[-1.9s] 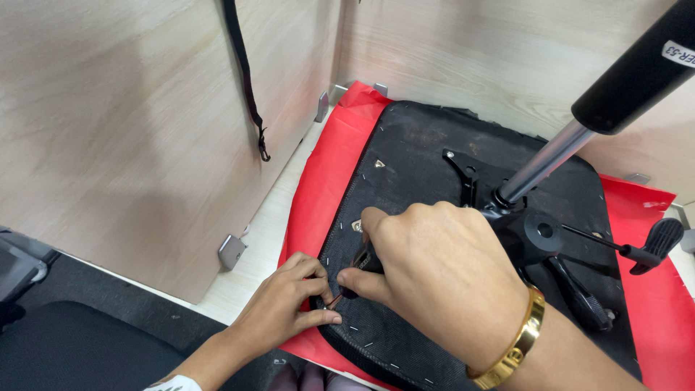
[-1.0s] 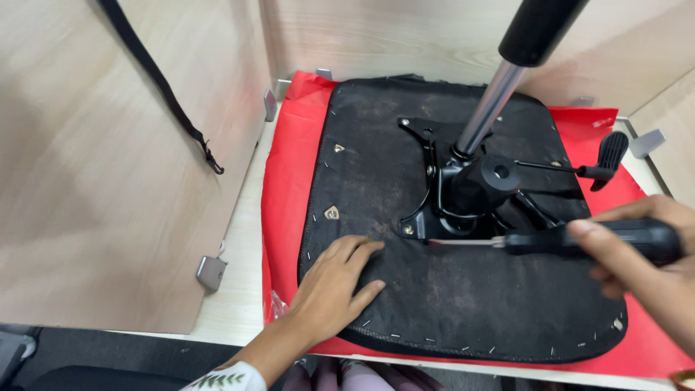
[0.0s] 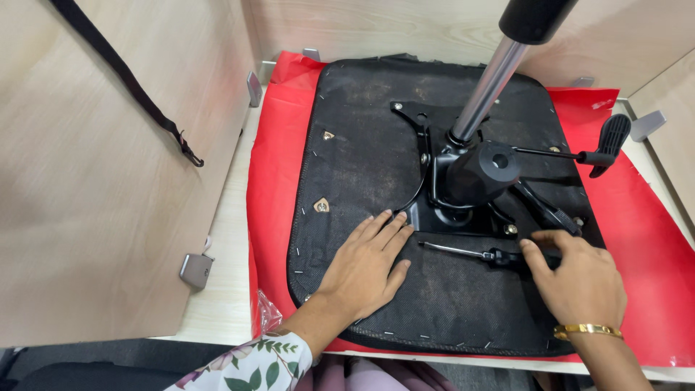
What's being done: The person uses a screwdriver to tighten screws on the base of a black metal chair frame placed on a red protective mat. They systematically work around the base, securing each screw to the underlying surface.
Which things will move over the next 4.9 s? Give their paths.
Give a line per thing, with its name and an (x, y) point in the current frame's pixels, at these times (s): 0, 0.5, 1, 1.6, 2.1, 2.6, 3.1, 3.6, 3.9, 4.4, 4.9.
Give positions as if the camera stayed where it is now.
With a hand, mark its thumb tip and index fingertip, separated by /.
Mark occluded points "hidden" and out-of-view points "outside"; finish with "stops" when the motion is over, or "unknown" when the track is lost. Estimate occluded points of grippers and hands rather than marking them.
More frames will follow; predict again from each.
left hand: (406, 263)/(408, 224) (457, 277)/(472, 246) (496, 277)/(510, 233) (501, 273)/(508, 230) (499, 274)/(503, 233) (509, 273)/(514, 227) (523, 261)/(514, 213) (528, 277)/(524, 216) (529, 280)/(527, 218) (535, 286)/(535, 221) (537, 283)/(542, 214)
right hand: (525, 247)/(537, 240) (496, 223)/(515, 230) (516, 231)/(516, 226) (513, 230)/(522, 231) (504, 227)/(514, 224) (513, 232)/(518, 219) (514, 232)/(518, 224) (514, 237)/(523, 230) (517, 236)/(525, 226) (521, 237)/(530, 233) (523, 235)/(528, 222)

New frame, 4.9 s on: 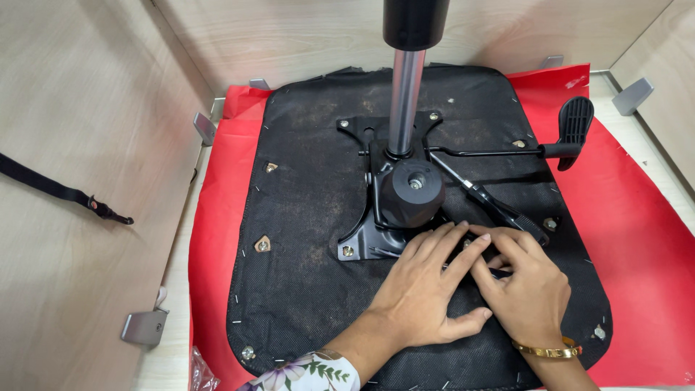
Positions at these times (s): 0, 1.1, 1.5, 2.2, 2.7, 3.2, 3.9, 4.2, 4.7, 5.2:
left hand: (485, 315)/(481, 234) (487, 315)/(481, 235) (485, 315)/(476, 240) (491, 317)/(482, 242) (488, 313)/(481, 238) (487, 312)/(480, 240) (471, 249)/(475, 227) stops
right hand: (475, 254)/(480, 238) (477, 251)/(482, 238) (474, 253)/(478, 239) (480, 251)/(484, 241) (478, 249)/(483, 241) (477, 248)/(477, 237) (477, 254)/(482, 256) stops

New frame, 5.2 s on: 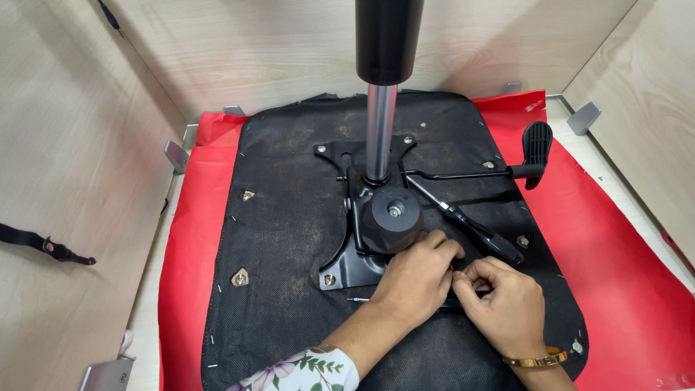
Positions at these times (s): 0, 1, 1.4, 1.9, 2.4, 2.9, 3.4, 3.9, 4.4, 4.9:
black-handled flathead screwdriver: (447, 304) (447, 304) (449, 305) (556, 282) (538, 229) (515, 227) (500, 216) (501, 220) (505, 224) (508, 225)
right hand: (459, 276)/(465, 281) (478, 261)/(474, 266) (464, 322)/(464, 289) (600, 252)/(624, 222) (555, 180)/(606, 132) (489, 172)/(510, 137) (448, 174)/(470, 141) (481, 167)/(494, 139) (517, 163)/(492, 130) (521, 157)/(512, 136)

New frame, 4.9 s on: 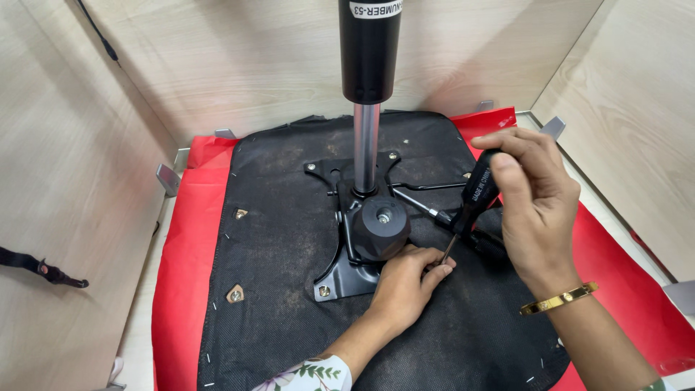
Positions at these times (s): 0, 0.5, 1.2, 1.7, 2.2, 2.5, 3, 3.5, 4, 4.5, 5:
black-handled flathead screwdriver: (470, 206) (454, 206) (456, 201) (454, 203) (451, 204) (450, 204) (451, 203) (456, 207) (450, 209) (460, 212) (448, 208)
right hand: (491, 159)/(482, 141) (451, 166)/(449, 146) (473, 164)/(458, 136) (467, 163)/(456, 134) (455, 169)/(454, 142) (451, 169)/(455, 143) (462, 171)/(459, 143) (470, 170)/(462, 145) (446, 168)/(456, 147) (449, 164)/(479, 150) (462, 184)/(449, 146)

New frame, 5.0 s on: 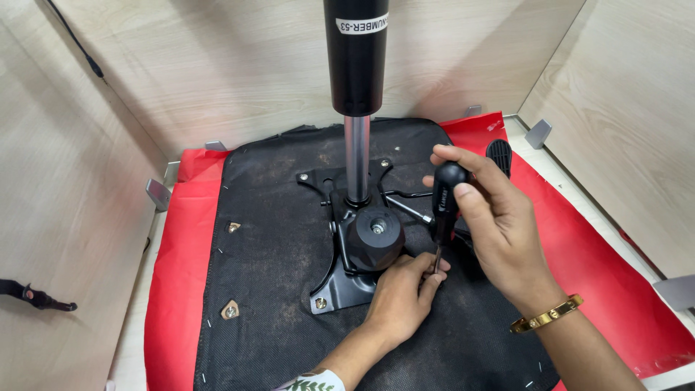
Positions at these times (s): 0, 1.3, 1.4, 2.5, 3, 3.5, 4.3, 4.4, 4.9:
black-handled flathead screwdriver: (444, 215) (444, 210) (442, 209) (446, 205) (444, 206) (442, 207) (453, 211) (463, 204) (460, 207)
left hand: (441, 276)/(443, 268) (464, 216)/(447, 181) (461, 216)/(443, 178) (465, 222)/(449, 152) (463, 213)/(451, 170) (461, 200)/(444, 171) (441, 216)/(446, 180) (439, 220)/(447, 191) (429, 204)/(442, 191)
right hand: (457, 190)/(443, 153) (443, 174)/(446, 150) (442, 172)/(444, 150) (461, 178)/(450, 145) (455, 181)/(445, 144) (439, 173)/(448, 140) (451, 181)/(464, 143) (473, 172)/(484, 137) (476, 178)/(479, 145)

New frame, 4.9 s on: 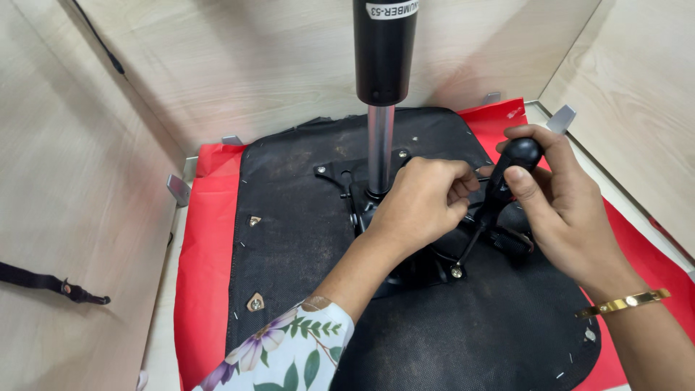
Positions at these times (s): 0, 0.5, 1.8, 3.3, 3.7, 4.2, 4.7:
black-handled flathead screwdriver: (493, 202) (488, 206) (576, 245) (571, 252) (552, 249) (535, 241) (509, 238)
left hand: (460, 198)/(473, 185) (463, 200)/(473, 187) (472, 279)/(464, 261) (456, 286)/(461, 263) (459, 280)/(460, 259) (455, 278)/(460, 263) (454, 283)/(458, 264)
right hand: (512, 172)/(515, 139) (502, 175)/(508, 140) (631, 214)/(661, 200) (662, 184)/(655, 213) (642, 177)/(634, 226) (552, 195)/(550, 190) (503, 211)/(526, 201)

